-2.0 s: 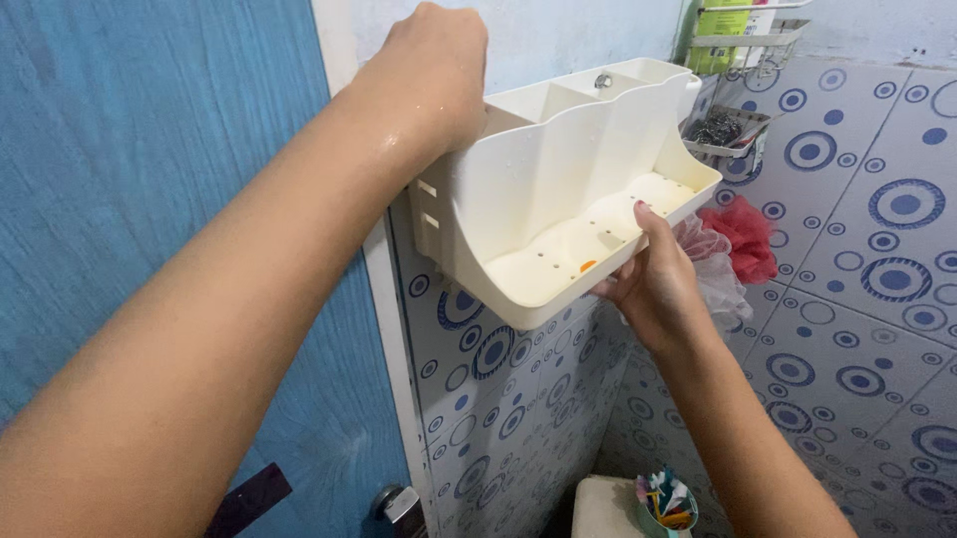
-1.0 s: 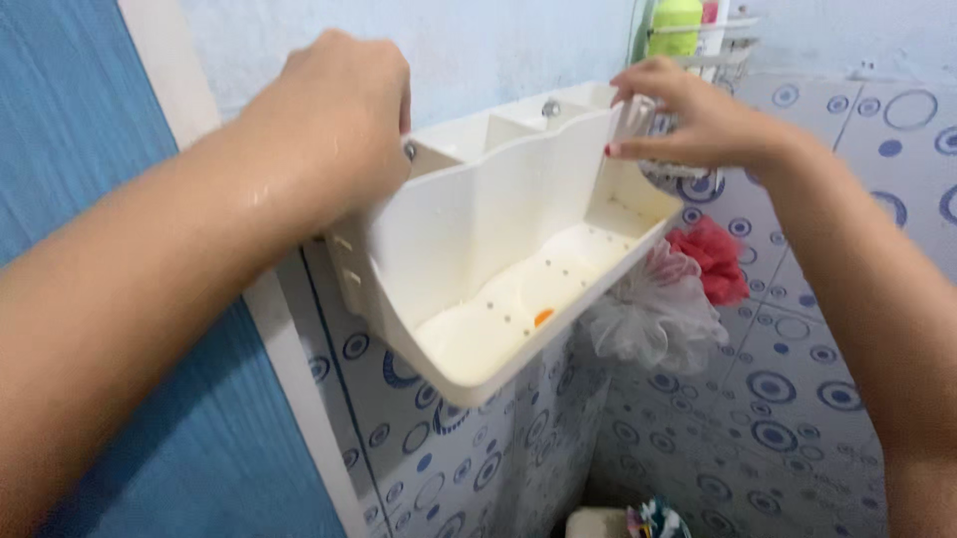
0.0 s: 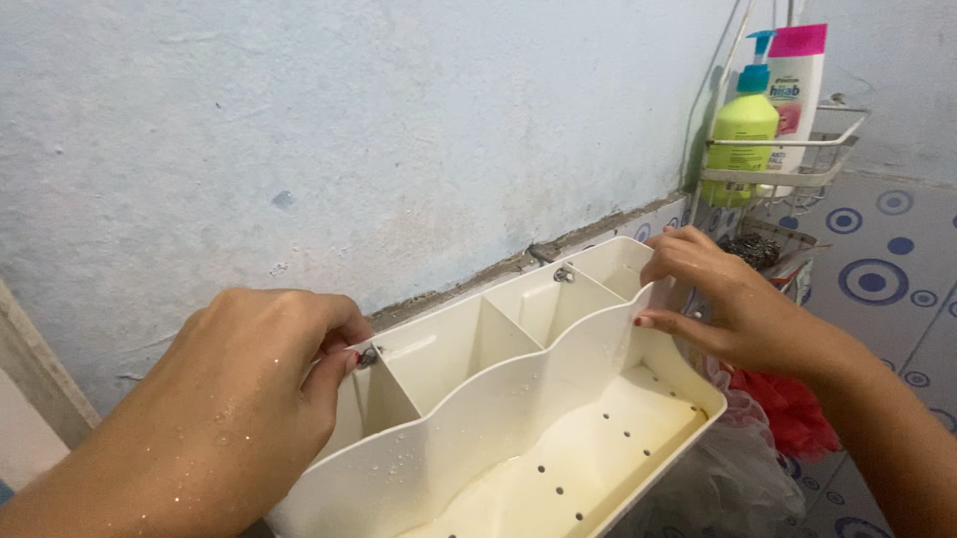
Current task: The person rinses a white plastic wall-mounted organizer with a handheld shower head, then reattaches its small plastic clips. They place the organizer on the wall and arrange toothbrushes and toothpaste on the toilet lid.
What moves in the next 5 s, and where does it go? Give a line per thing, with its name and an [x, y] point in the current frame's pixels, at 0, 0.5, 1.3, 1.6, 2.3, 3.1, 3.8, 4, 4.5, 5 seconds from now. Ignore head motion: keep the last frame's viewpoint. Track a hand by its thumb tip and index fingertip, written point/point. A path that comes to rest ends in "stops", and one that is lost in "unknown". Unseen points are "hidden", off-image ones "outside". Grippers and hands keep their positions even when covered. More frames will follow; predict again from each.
white plastic organizer: [511, 411] [528, 428] [541, 431] [527, 458] [475, 394] [456, 395] [461, 474] hidden hidden hidden
left hand: [351, 365]/[352, 379] [323, 391]/[334, 385] [320, 414]/[322, 439] [331, 396]/[330, 406] [311, 526]/[309, 433] outside outside outside outside outside
right hand: [640, 330]/[646, 300] [653, 330]/[657, 310] [645, 328]/[643, 300] [652, 337]/[651, 301] [653, 489]/[638, 399] [648, 465]/[641, 426] outside outside outside outside

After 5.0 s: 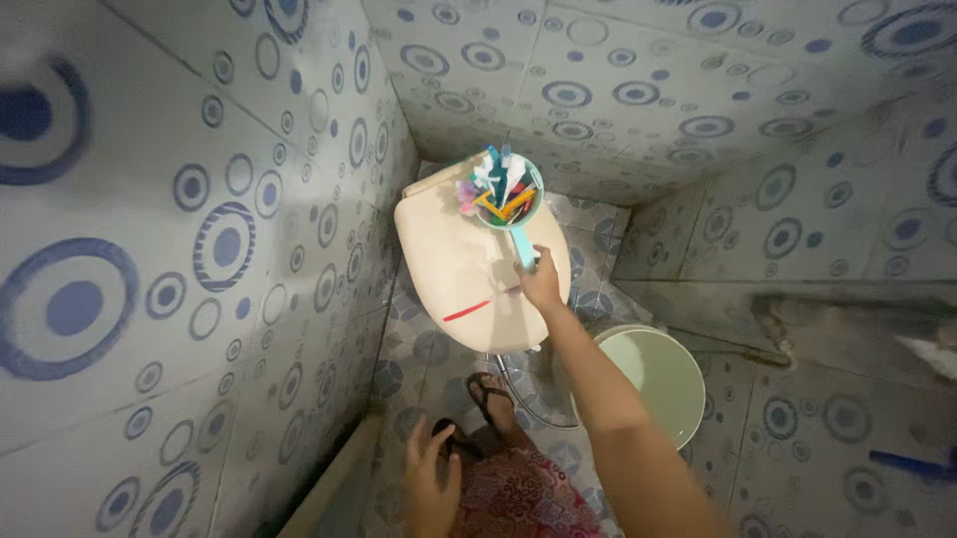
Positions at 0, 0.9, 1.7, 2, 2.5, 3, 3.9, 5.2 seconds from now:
teal water scoop holding toiletries: [508, 196] [509, 228] stops
white and green toothpaste tube: [514, 173] [529, 201] [526, 214] [533, 214] [559, 238] [458, 408] [445, 403] [424, 413]
yellow razor: [492, 206] [492, 206] [492, 206] [492, 206] [492, 206] [492, 206] [492, 206] [429, 274]
left hand: [455, 447]/[449, 425] [479, 431]/[476, 407] [486, 430]/[483, 413] [491, 421]/[489, 399] [460, 415]/[455, 396] [448, 425]/[446, 415] [443, 407]/[449, 406] [421, 422]/[421, 421]
right hand: [514, 265]/[533, 247] [513, 220]/[519, 223] [525, 221]/[527, 231] [536, 219]/[537, 227] [565, 246]/[565, 256] [463, 409]/[463, 412] [456, 348]/[462, 340] [443, 258]/[456, 250]

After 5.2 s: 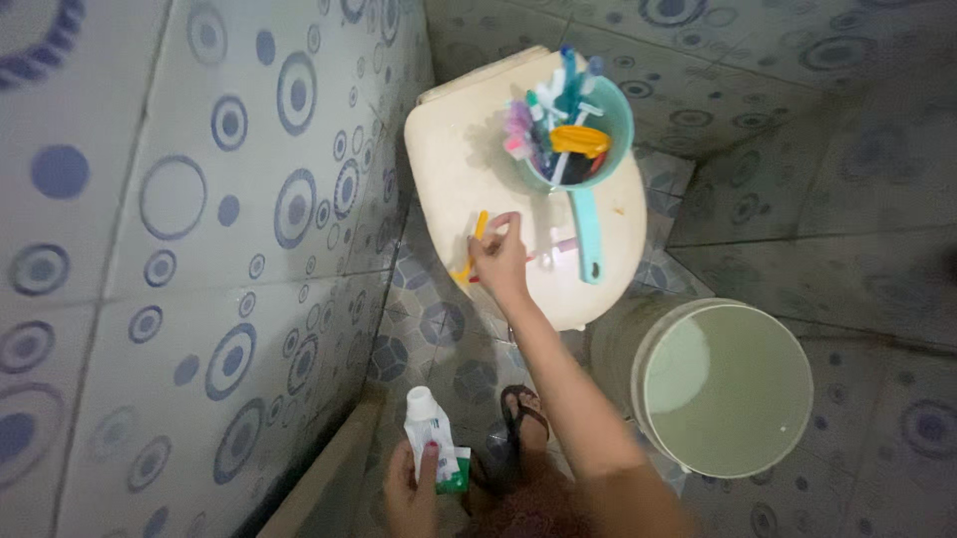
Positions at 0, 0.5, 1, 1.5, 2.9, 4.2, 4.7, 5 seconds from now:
white and green toothpaste tube: [434, 439] [401, 460] outside hidden hidden hidden hidden hidden
yellow razor: [474, 245] [547, 383] outside hidden hidden hidden hidden hidden
left hand: [429, 448]/[430, 444] [401, 453]/[397, 440] outside unknown
right hand: [473, 238]/[492, 229] [541, 365]/[530, 352] outside unknown

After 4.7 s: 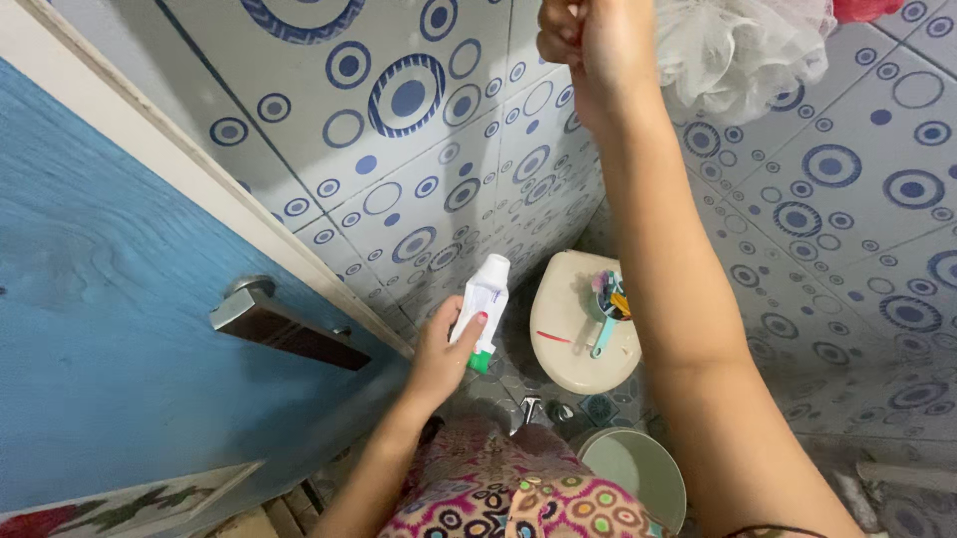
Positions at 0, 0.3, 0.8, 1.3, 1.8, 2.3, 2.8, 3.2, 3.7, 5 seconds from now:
white and green toothpaste tube: [481, 312] [470, 313] [492, 326] [557, 326] [569, 341] [577, 334] [570, 344] [572, 343] [573, 342] [486, 296]
yellow razor: hidden [525, 8] outside stops
purple and white razor: hidden hidden hidden hidden hidden hidden hidden hidden [649, 309] [635, 83]
left hand: [483, 318]/[481, 319] [470, 317]/[470, 316] [493, 330]/[491, 331] [560, 334]/[555, 330] [573, 348]/[569, 339] [581, 341]/[577, 332] [574, 351]/[568, 342] [577, 350]/[572, 341] [577, 349]/[573, 341] [495, 309]/[487, 290]
right hand: outside/[588, 16] outside/[528, 17] [555, 62]/[541, 81] [689, 300]/[673, 305] [648, 345]/[646, 348] [620, 325]/[628, 313] [618, 315]/[628, 310] [617, 317]/[621, 311] [630, 317]/[644, 302] [648, 128]/[662, 110]

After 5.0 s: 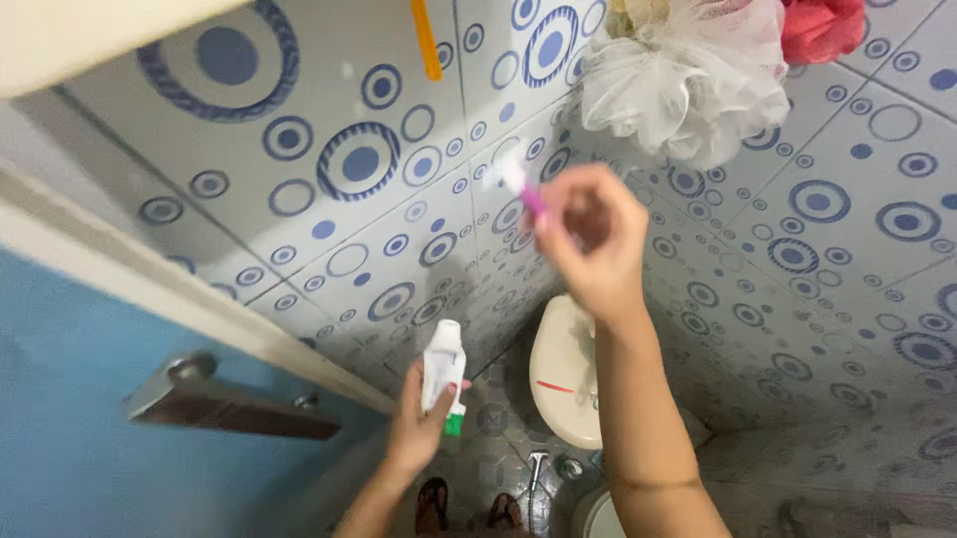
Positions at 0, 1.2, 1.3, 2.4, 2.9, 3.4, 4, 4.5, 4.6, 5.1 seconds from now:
white and green toothpaste tube: [444, 375] [403, 382] [405, 382] [411, 371] [410, 379] [381, 343] [238, 66] [218, 38] [225, 32] [251, 35]
purple and white razor: [522, 182] hidden hidden [504, 43] [512, 42] hidden hidden hidden hidden [508, 53]
left hand: [452, 388]/[445, 368] [412, 397]/[407, 382] [413, 396]/[408, 381] [418, 388]/[414, 373] [416, 389]/[412, 377] [373, 372]/[352, 354] [248, 108]/[201, 62] [227, 108]/[165, 26] [234, 111]/[173, 13] [246, 132]/[191, 18]
right hand: [540, 220]/[550, 203] [484, 6]/[499, 37] [491, 8]/[506, 32] [487, 24]/[500, 35] [489, 18]/[501, 20] unknown

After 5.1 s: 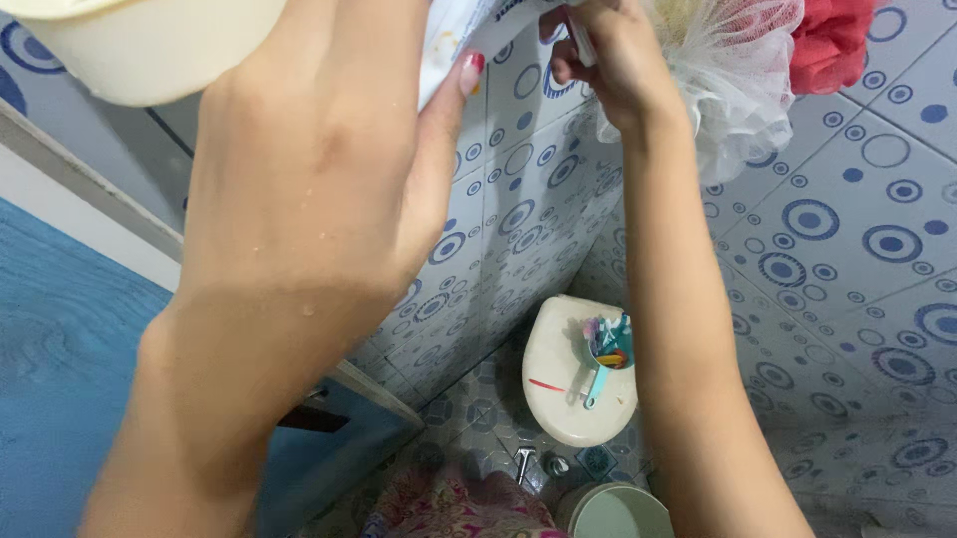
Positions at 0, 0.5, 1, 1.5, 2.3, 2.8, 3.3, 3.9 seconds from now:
white and green toothpaste tube: [459, 33] [462, 42] [470, 45] [479, 39] [522, 33] [537, 259] [595, 310] [743, 429]
purple and white razor: [580, 40] [607, 20] [592, 33] [578, 47] [562, 36] [552, 30] hidden hidden
left hand: [424, 117]/[420, 15] [428, 117]/[422, 24] [435, 124]/[431, 31] [436, 122]/[436, 10] [456, 132]/[449, 53] [485, 284]/[471, 259] [587, 303]/[598, 290] [750, 463]/[740, 408]
right hand: [576, 7]/[565, 16] outside/[627, 27] outside/[660, 4] [566, 22]/[572, 54] [558, 50]/[540, 64] [573, 41]/[577, 43] [633, 340]/[615, 336] [745, 496]/[730, 499]

